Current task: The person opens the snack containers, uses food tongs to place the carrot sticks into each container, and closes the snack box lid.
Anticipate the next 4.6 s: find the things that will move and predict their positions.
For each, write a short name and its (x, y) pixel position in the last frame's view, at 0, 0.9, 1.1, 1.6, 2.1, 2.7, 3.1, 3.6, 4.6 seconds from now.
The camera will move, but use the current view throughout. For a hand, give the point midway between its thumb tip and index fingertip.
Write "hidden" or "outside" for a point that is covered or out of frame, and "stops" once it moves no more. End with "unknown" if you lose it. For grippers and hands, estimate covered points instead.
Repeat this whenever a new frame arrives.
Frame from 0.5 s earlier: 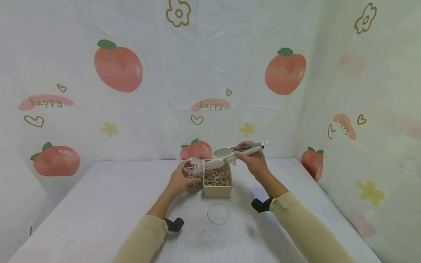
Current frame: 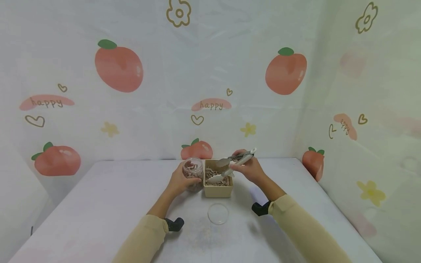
white and steel food tongs: (232, 165) (227, 167) (228, 166) (231, 165) (236, 161) (239, 154) (235, 148) (227, 144) (220, 156)
bunch of pale snack sticks: hidden (212, 171) (212, 171) (213, 171) (215, 168) (216, 159) (209, 151) (197, 145) (193, 159)
right hand: (230, 161) (223, 165) (224, 165) (228, 163) (233, 160) (236, 153) (233, 146) (224, 141) (218, 154)

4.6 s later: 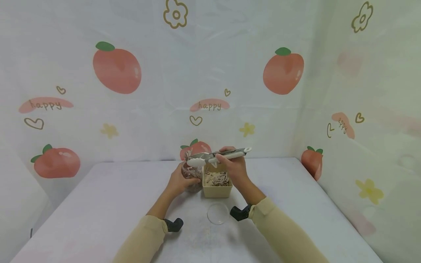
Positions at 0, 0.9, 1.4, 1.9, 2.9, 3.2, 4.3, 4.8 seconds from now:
white and steel food tongs: (218, 156) (219, 156) (221, 155) (229, 150) (232, 161) (235, 160) (232, 163) (232, 164)
right hand: (216, 154) (217, 155) (219, 153) (228, 148) (231, 156) (230, 159) (228, 162) (228, 163)

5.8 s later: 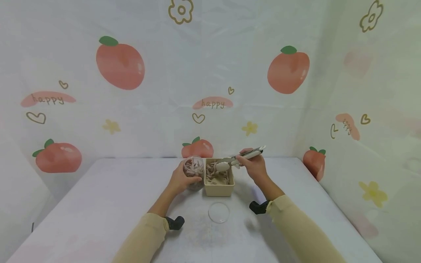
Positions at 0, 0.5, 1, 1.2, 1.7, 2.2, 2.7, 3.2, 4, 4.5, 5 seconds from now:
white and steel food tongs: (239, 158) (242, 150) (239, 142) (233, 143) (223, 146) (219, 150) (220, 147) (226, 146) (229, 149) (229, 143) (223, 146)
bunch of pale snack sticks: (217, 167) (216, 157) (210, 150) (204, 150) (195, 155) (192, 164) (193, 166) hidden hidden hidden hidden
right hand: (237, 155) (240, 147) (236, 139) (231, 139) (218, 143) (215, 146) (219, 145) (226, 142) (227, 146) (226, 141) (219, 144)

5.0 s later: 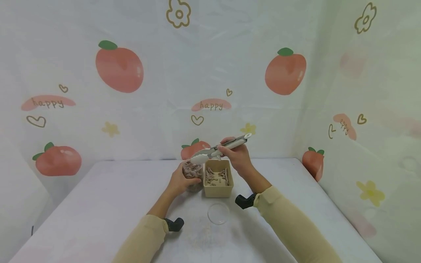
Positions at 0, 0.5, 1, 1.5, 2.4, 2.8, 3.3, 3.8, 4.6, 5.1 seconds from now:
white and steel food tongs: (221, 148) (218, 151) (216, 152) (216, 150) (218, 150) (227, 145) (236, 151) (234, 164) (228, 165) (226, 164)
right hand: (218, 146) (215, 148) (212, 148) (215, 147) (214, 147) (225, 143) (234, 148) (232, 161) (225, 163) (223, 163)

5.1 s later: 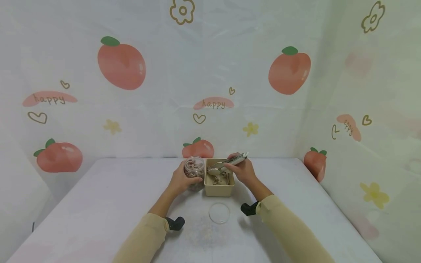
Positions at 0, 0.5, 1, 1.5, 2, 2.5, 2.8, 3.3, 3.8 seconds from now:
white and steel food tongs: (228, 164) (233, 160) (236, 153) (230, 146) (224, 148) (224, 148) (223, 150) (222, 150) (232, 148)
bunch of pale snack sticks: (212, 170) (213, 167) (212, 160) (202, 153) (196, 156) (196, 160) (195, 164) hidden hidden
right hand: (224, 163) (229, 158) (233, 151) (227, 145) (221, 146) (221, 146) (221, 148) (219, 148) (231, 144)

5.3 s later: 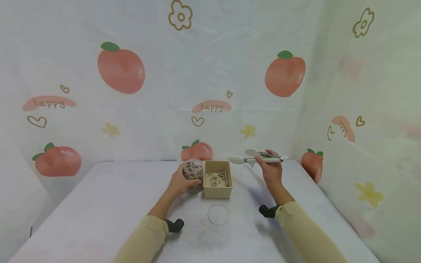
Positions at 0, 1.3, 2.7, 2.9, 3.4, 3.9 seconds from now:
white and steel food tongs: (259, 157) (265, 171) (261, 182) stops
right hand: (260, 154) (274, 167) (271, 179) (272, 179) (270, 175) (257, 180)

